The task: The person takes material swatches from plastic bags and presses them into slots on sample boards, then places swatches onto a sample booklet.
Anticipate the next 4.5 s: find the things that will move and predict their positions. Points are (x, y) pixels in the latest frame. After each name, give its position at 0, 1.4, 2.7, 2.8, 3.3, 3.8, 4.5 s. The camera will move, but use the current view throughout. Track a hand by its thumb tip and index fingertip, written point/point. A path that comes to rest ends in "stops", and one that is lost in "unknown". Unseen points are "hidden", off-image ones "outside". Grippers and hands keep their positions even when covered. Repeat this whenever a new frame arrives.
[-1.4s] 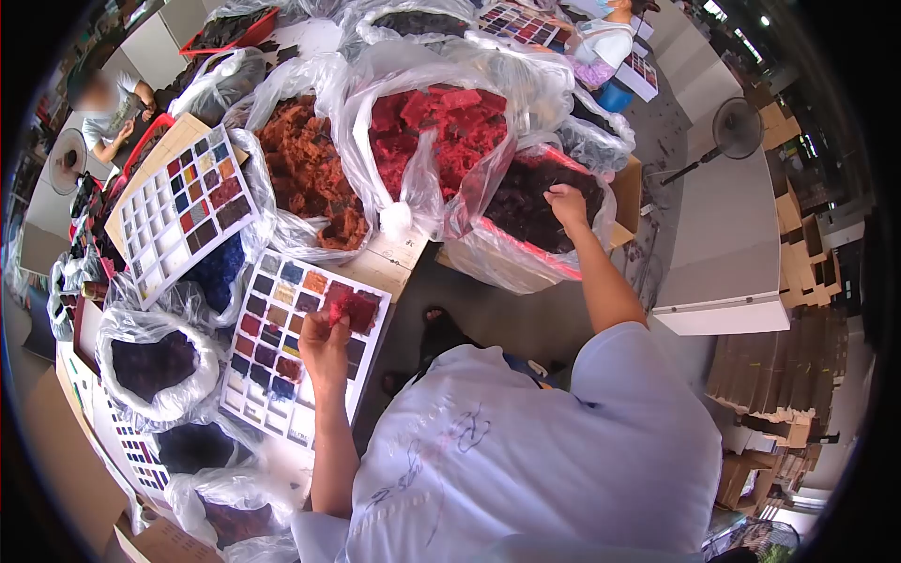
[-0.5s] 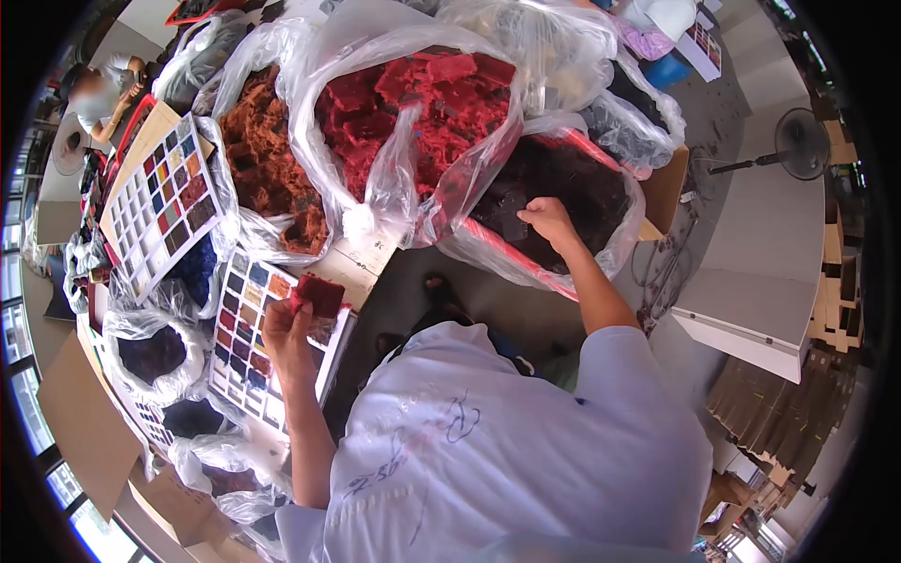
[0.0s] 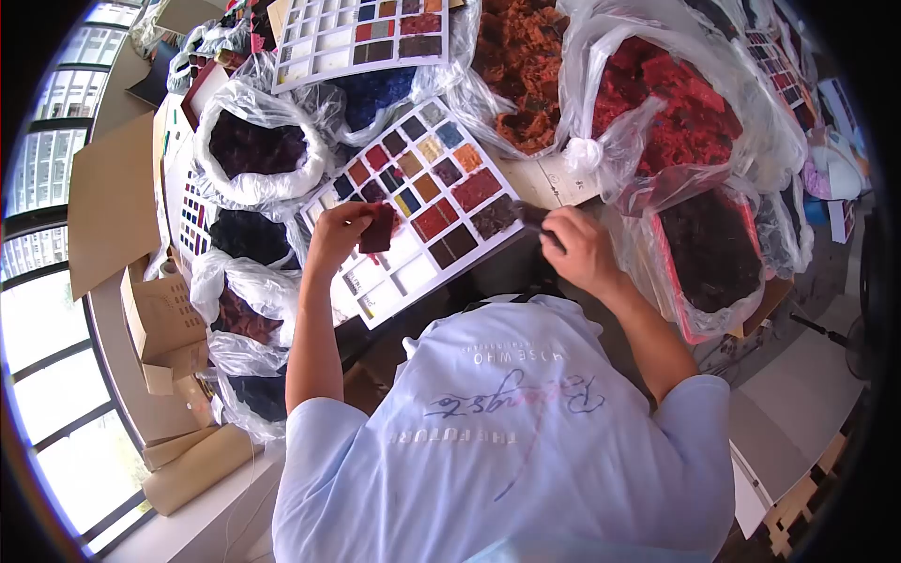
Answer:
white grid sample board: (415, 211) (392, 223) (595, 81) (666, 72) (741, 86) (730, 79) (730, 79)
white grid sample board: (360, 21) (360, 21) (360, 21) (360, 21) (355, 24) (400, 204) (378, 210)
red fur swatch: (376, 228) (380, 253) (380, 253) (380, 253) (380, 253) hidden hidden
dark brown fur swatch: (532, 217) (411, 276) (411, 276) (411, 276) (411, 276) hidden hidden
left hand: (370, 220)/(373, 210) (323, 243)/(322, 232) (410, 156)/(418, 140) (387, 99)/(393, 96) (343, 58)/(339, 58) (443, 272)/(440, 266) (297, 382)/(304, 381)
right hand: (549, 233)/(553, 227) (455, 270)/(471, 269) (638, 194)/(652, 169) (705, 172)/(717, 154) (756, 125)/(751, 124) (638, 102)/(633, 109) (383, 226)/(390, 224)

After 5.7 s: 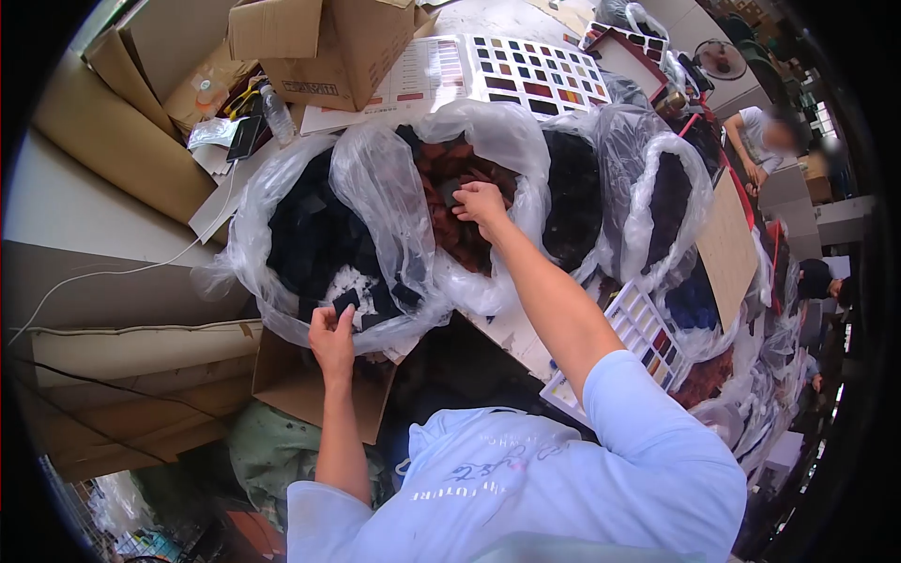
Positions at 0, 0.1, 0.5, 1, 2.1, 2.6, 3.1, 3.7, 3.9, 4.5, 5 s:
small navy swatch: (346, 301) (353, 292) (529, 310) (638, 316) (631, 319) stops
small rust swatch: (450, 193) (468, 192) (588, 344) (648, 328) (640, 327) stops
black fur swatch: hidden hidden hidden hidden hidden hidden (580, 247) (573, 255) (574, 286) (393, 430) (547, 368)
purple fur swatch: hidden hidden hidden hidden hidden hidden hidden (667, 261) (597, 294) (507, 404) (626, 367)
left hand: (349, 308)/(340, 314) (355, 297)/(349, 301) (542, 308)/(539, 300) (653, 318)/(651, 310) (635, 328)/(635, 326) (570, 226)/(559, 221) (578, 253)/(572, 249) (558, 261)/(553, 254) (560, 293)/(552, 286) (394, 442)/(389, 438) (528, 377)/(534, 372)
right hand: (453, 194)/(455, 188) (473, 197)/(475, 193) (604, 354)/(600, 340) (658, 334)/(662, 327) (649, 331)/(650, 324) (667, 273)/(666, 269) (638, 263)/(634, 263) (672, 278)/(676, 273) (615, 304)/(615, 302) (522, 405)/(523, 406) (635, 379)/(639, 373)

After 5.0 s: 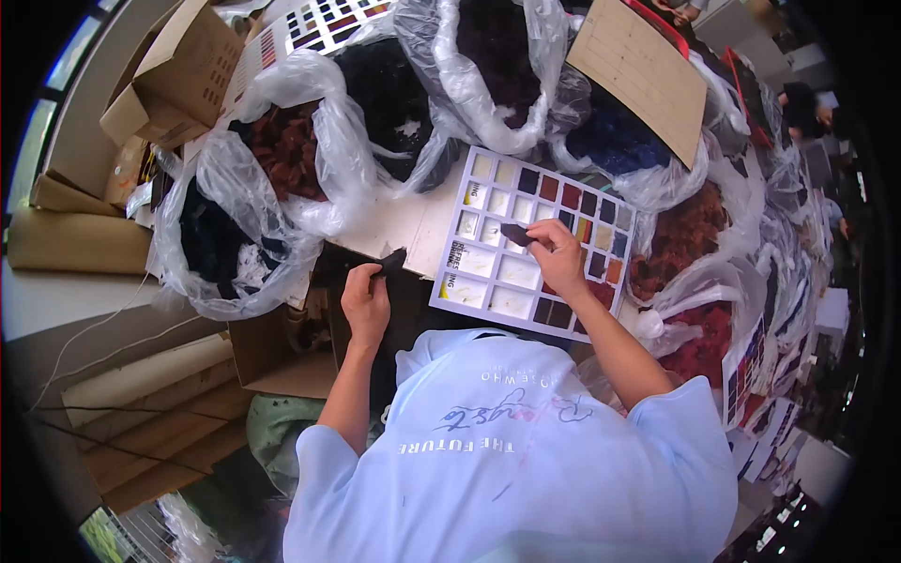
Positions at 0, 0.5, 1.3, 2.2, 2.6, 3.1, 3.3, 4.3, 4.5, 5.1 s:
black fur swatch: (391, 262) (512, 203) (526, 210) stops
purple fur swatch: (515, 234) (557, 227) (541, 214) stops
blue fur swatch: hidden hidden hidden hidden hidden (608, 159) (603, 161) (331, 327) (308, 339) (471, 239)
orange-brown fur swatch: hidden hidden hidden hidden hidden (690, 224) (702, 229) (287, 354) (312, 351) (586, 232)
left hand: (378, 278)/(379, 270) (503, 209)/(498, 207) (523, 210)/(518, 211) (624, 150)/(623, 147) (611, 155)/(607, 148) (603, 163)/(599, 158) (597, 165)/(594, 161) (321, 340)/(318, 337) (313, 352)/(310, 353) (456, 241)/(458, 235)
right hand: (532, 245)/(531, 235) (564, 227)/(567, 222) (544, 214)/(547, 217) (690, 267)/(688, 266) (661, 220)/(666, 210) (668, 228)/(670, 221) (679, 234)/(683, 230) (345, 322)/(337, 326) (371, 316)/(363, 318) (580, 236)/(581, 237)

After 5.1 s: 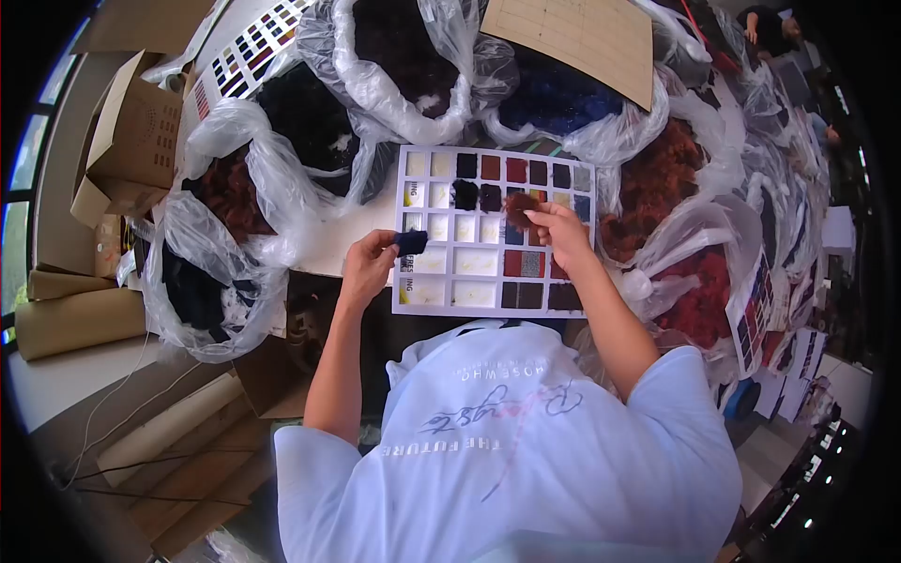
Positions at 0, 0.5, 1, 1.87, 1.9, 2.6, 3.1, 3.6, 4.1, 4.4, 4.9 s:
blue fur swatch: (411, 242) (465, 227) (465, 225) hidden hidden hidden hidden hidden (465, 229) stops
orange-brown fur swatch: (521, 210) (488, 229) (485, 228) hidden hidden hidden hidden (491, 232) stops
red fur swatch: hidden hidden hidden hidden hidden (684, 277) (676, 277) (663, 297) (462, 260) (467, 257) (486, 265)
dark brown fur swatch: hidden hidden hidden hidden hidden hidden (691, 385) (696, 392) (528, 307) (473, 288) (468, 297)
left hand: (396, 248)/(398, 240) (461, 219)/(464, 219) (461, 235)/(469, 230) (680, 278)/(676, 264) (685, 271)/(680, 256) (688, 279)/(690, 273) (679, 282)/(680, 275) (665, 303)/(664, 296) (454, 263)/(448, 257) (454, 258)/(447, 254) (471, 273)/(483, 262)
right hand: (529, 212)/(531, 212) (494, 229)/(502, 230) (491, 234)/(494, 235) (656, 385)/(652, 384) (660, 390)/(656, 389) (679, 386)/(680, 383) (691, 398)/(694, 392) (693, 409)/(700, 406) (544, 316)/(542, 317) (488, 295)/(495, 296) (474, 310)/(469, 293)

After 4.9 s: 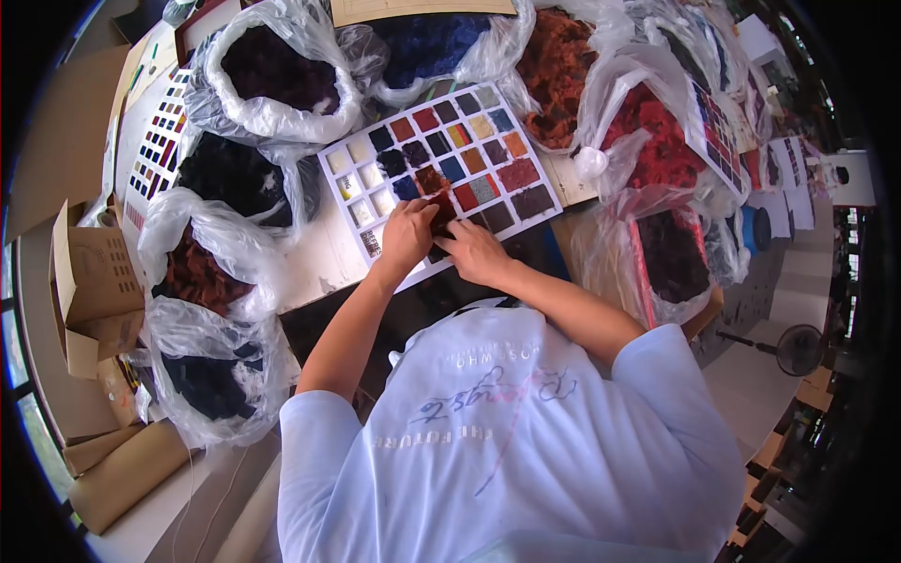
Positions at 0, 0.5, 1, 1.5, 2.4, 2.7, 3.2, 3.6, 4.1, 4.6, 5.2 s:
white grid sample board: (436, 180) (436, 180) (437, 183) (439, 189) (726, 127) (741, 131) (723, 116) (723, 116) hidden hidden hidden
left hand: (430, 221)/(435, 206) (426, 230)/(438, 211) (358, 228)/(353, 217) (374, 252)/(372, 249) (492, 132)/(492, 133) (485, 62)/(482, 70) (468, 137)/(467, 147) (285, 296)/(293, 298) (190, 385)/(188, 385) (180, 393)/(182, 392) (219, 405)/(220, 407)
right hand: (452, 253)/(439, 240) (446, 265)/(435, 246) (481, 253)/(483, 245) (496, 253)/(497, 262) (721, 190)/(718, 182) (733, 181)/(728, 179) (701, 204)/(696, 215) (602, 226)/(608, 233) (454, 233)/(459, 231) (226, 309)/(223, 299) (210, 380)/(212, 371)

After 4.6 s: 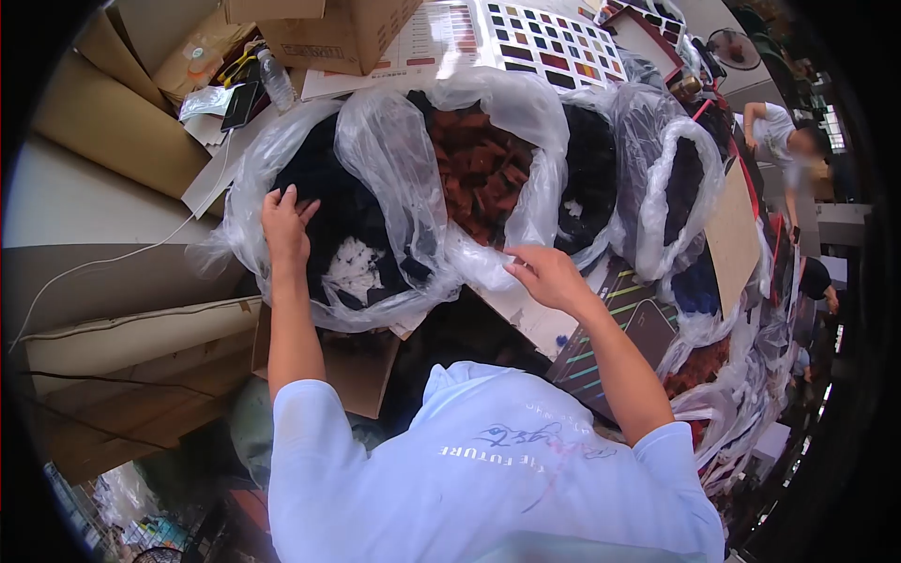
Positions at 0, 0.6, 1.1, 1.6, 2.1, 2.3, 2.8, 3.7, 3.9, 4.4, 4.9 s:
small navy swatch: hidden (307, 259) (329, 269) (460, 263) hidden hidden hidden hidden hidden hidden hidden
small rust swatch: hidden hidden (482, 205) (569, 300) (619, 348) (655, 320) hidden hidden hidden hidden hidden
black fur swatch: hidden hidden hidden hidden hidden (584, 223) (587, 240) (545, 255) (540, 254) (442, 330) (343, 397)
purple fur swatch: hidden hidden hidden hidden hidden hidden hidden (653, 298) (606, 314) (484, 329) (349, 389)
left hand: (291, 186)/(290, 186) (308, 252)/(303, 253) (319, 263)/(317, 258) (466, 248)/(460, 247) (573, 229)/(581, 223) (581, 226)/(583, 216) (589, 245)/(584, 238) (532, 261)/(532, 259) (527, 258)/(527, 254) (443, 346)/(442, 345) (339, 399)/(342, 399)
right hand: (512, 268)/(509, 251) (378, 255)/(386, 249) (481, 209)/(486, 202) (574, 291)/(571, 282) (634, 343)/(633, 339) (665, 303)/(662, 308) (652, 216)/(652, 216) (662, 307)/(666, 311) (617, 320)/(622, 323) (497, 330)/(500, 330) (348, 384)/(352, 376)

